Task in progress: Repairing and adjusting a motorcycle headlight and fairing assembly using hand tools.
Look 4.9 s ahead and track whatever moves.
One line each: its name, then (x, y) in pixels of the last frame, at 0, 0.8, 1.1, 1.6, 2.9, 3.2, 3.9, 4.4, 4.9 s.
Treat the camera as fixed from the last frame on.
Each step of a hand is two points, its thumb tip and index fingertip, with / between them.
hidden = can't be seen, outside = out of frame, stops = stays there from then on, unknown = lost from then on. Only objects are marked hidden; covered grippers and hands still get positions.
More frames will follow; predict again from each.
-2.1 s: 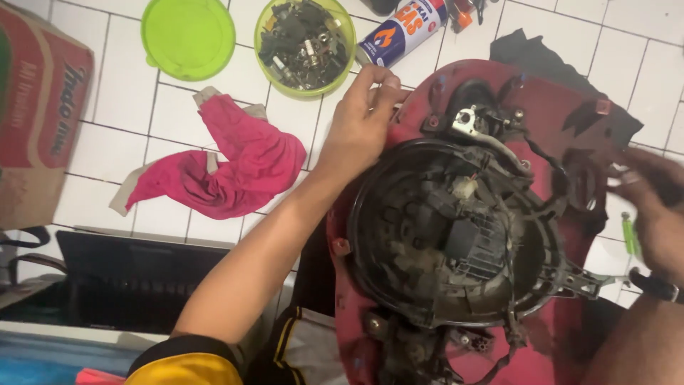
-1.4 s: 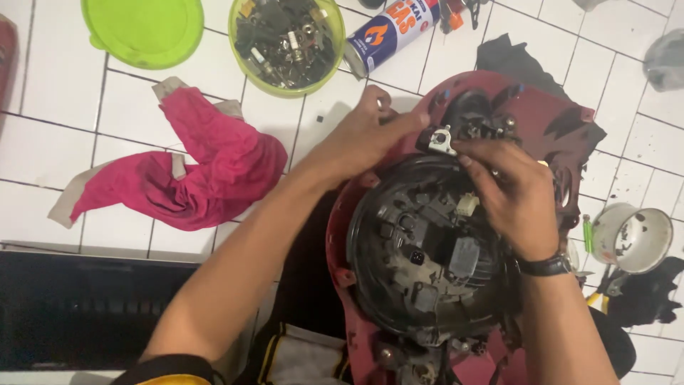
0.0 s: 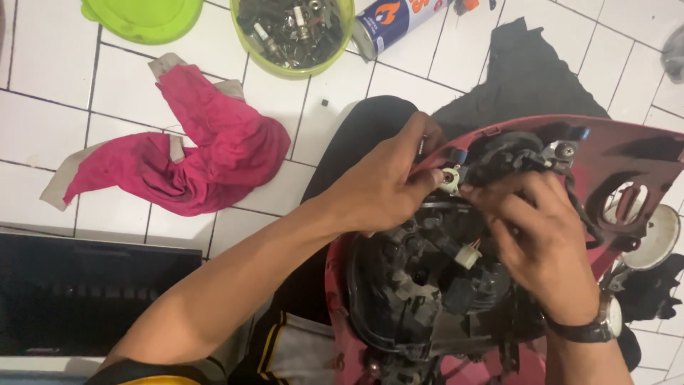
red motorcycle fairing with headlight: (454, 251) (463, 250) (463, 249) (461, 249) (464, 253) (469, 255) (478, 264) (459, 249) (462, 267)
silver metal bracket: (451, 184) (464, 182) (465, 178) (461, 179) (468, 174) (470, 175) (473, 181) (459, 188) hidden
left hand: (441, 175)/(434, 147) (429, 182)/(434, 152) (418, 185)/(426, 171) (418, 174)/(433, 168) (428, 169)/(442, 143) (427, 169)/(430, 173) (433, 173)/(452, 157) (391, 236)/(398, 186) (391, 240)/(414, 195)
right hand: (492, 215)/(475, 195) (484, 197)/(488, 187) (483, 198)/(489, 187) (478, 196)/(482, 177) (483, 194)/(486, 176) (486, 195)/(490, 178) (491, 200)/(496, 185) (460, 214)/(482, 190) (522, 311)/(525, 290)

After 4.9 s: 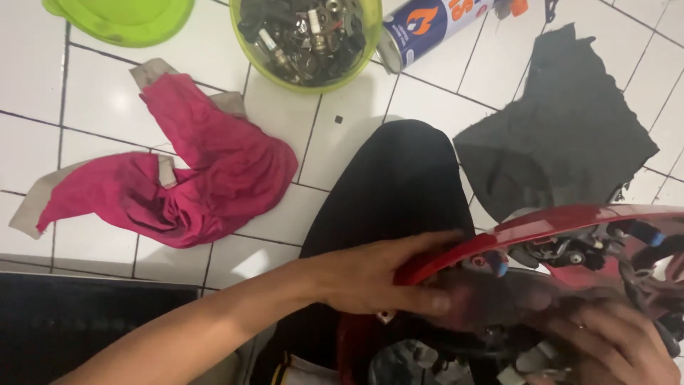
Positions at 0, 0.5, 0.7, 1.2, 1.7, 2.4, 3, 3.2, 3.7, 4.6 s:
red motorcycle fairing with headlight: (502, 315) (502, 312) (506, 320) (519, 319) (510, 327) (503, 329) (499, 316) (501, 318) (516, 344) (522, 349)
silver metal bracket: hidden hidden hidden hidden (522, 298) (513, 282) (506, 270) (504, 269) (506, 281) (517, 278)
left hand: (442, 311)/(457, 237) (422, 221)/(454, 202) (449, 244)/(456, 235) (470, 223)/(479, 213) (389, 167)/(390, 148) (491, 250)/(486, 245) (448, 173)/(460, 170) (474, 192)/(485, 201) (518, 215)/(528, 220) (566, 236)/(551, 210)
right hand: (555, 353)/(562, 333) (519, 353)/(540, 329) (528, 360)/(554, 349) (519, 354)/(561, 350) (512, 306)/(550, 292) (504, 299)/(540, 287) (516, 290)/(529, 276) (521, 289)/(536, 269) (532, 314)/(529, 283) (535, 313)/(531, 268)

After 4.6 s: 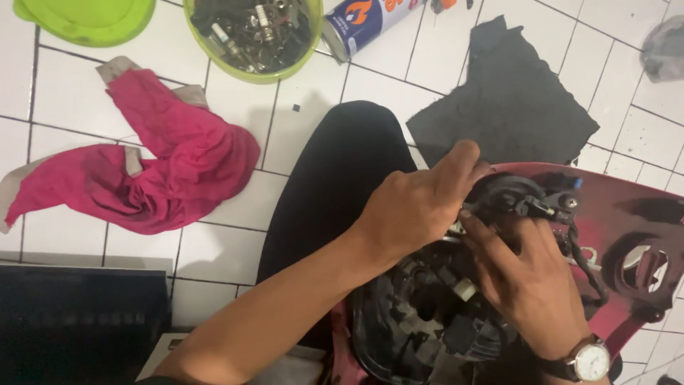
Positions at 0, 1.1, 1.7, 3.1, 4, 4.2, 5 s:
red motorcycle fairing with headlight: (460, 283) (467, 300) (463, 300) (544, 360) (548, 372) (548, 351) (539, 381)
silver metal bracket: (457, 227) (459, 259) (451, 252) (547, 310) hidden hidden hidden
left hand: (482, 175)/(465, 150) (466, 193)/(478, 216) (419, 202)/(428, 197) (542, 295)/(585, 245) (598, 283)/(640, 240) (610, 243)/(644, 215) (613, 294)/(619, 235)
right hand: (477, 258)/(465, 214) (480, 288)/(470, 249) (470, 279)/(460, 240) (546, 318)/(589, 321) (597, 303)/(611, 316) (604, 297)/(617, 303) (593, 309)/(598, 320)

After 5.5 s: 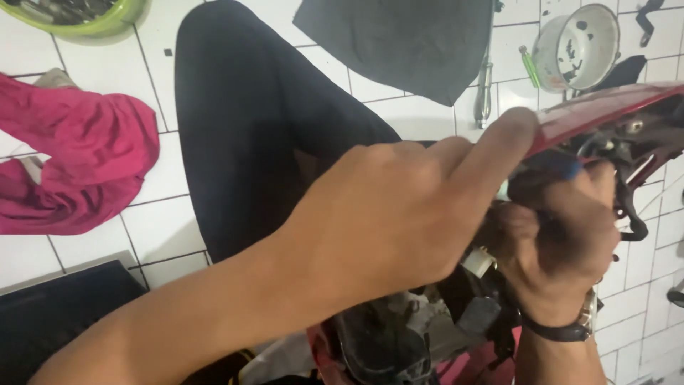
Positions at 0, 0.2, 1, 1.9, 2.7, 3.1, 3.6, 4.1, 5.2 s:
red motorcycle fairing with headlight: (476, 278) (479, 284) (593, 189) (526, 298) (494, 261) (487, 242) (502, 227) (494, 225) (497, 210)
silver metal bracket: (502, 192) hidden hidden (543, 228) (499, 194) (485, 168) (527, 168) (493, 154) (488, 153)
left hand: (488, 195)/(517, 112) (481, 198)/(508, 128) (667, 276)/(599, 237) (522, 203)/(591, 130) (484, 174)/(499, 132) (480, 151)/(484, 119) (449, 137)/(450, 113) (404, 101)/(400, 87) (417, 114)/(407, 99)
right hand: (516, 207)/(550, 202) (508, 202)/(517, 198) (572, 251)/(586, 246) (532, 231)/(571, 212) (511, 212)/(546, 196) (486, 198)/(502, 176) (651, 218)/(672, 196) (609, 211)/(610, 190) (569, 180)/(556, 158)

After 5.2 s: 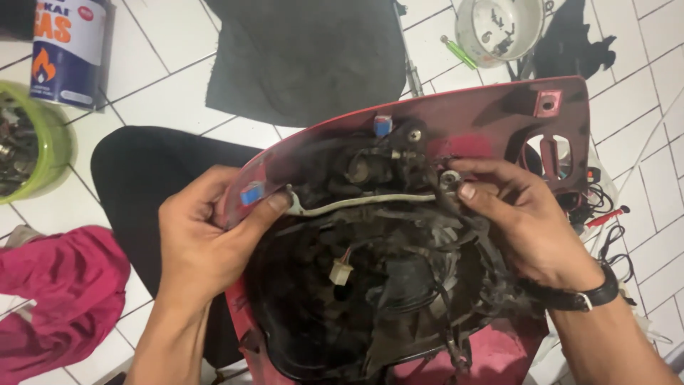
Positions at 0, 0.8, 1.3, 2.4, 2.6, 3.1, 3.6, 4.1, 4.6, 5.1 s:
red motorcycle fairing with headlight: (395, 251) (381, 257) (340, 277) (321, 298) (322, 304) (334, 288) (319, 347) (331, 369) (369, 309) (364, 291)
silver metal bracket: (371, 199) (379, 197) (348, 221) (363, 213) (365, 216) (379, 199) hidden hidden hidden (394, 214)
left hand: (280, 199)/(268, 188) (288, 203)/(278, 190) (274, 209)/(289, 179) (283, 203)/(279, 165) (295, 206)/(294, 155) (328, 156)/(342, 123) (373, 208)/(397, 155) (383, 254)/(402, 212) (371, 214)/(373, 153) (355, 198)/(369, 162)
right hand: (465, 191)/(453, 167) (472, 187)/(459, 172) (420, 305)/(432, 264) (358, 233)/(393, 224) (362, 234)/(393, 224) (369, 215)/(400, 210) (384, 222)/(386, 182) (410, 252)/(431, 211) (430, 218)/(451, 196) (392, 224)/(434, 215)

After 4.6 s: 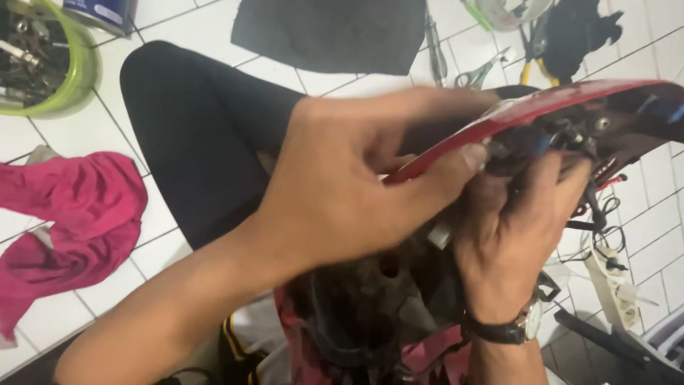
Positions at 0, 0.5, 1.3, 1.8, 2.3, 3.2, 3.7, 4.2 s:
red motorcycle fairing with headlight: (427, 257) (422, 238) (415, 239) (397, 233) (384, 235) (387, 218) (395, 208) (447, 193)
silver metal bracket: hidden (451, 166) (453, 188) (428, 158) (401, 149) (430, 138) (429, 127) (452, 135)
left hand: (462, 152)/(476, 82) (442, 133)/(457, 97) (397, 126)/(419, 105) (376, 152)/(420, 85) (378, 158)/(426, 71) (390, 155)/(445, 70) (401, 128)/(454, 43) (333, 123)/(393, 39)
right hand: (491, 172)/(515, 151) (449, 176)/(495, 170) (457, 190)/(478, 189) (426, 163)/(449, 167) (416, 163)/(448, 179) (426, 148)/(472, 152) (412, 141)/(459, 143) (679, 177)/outside

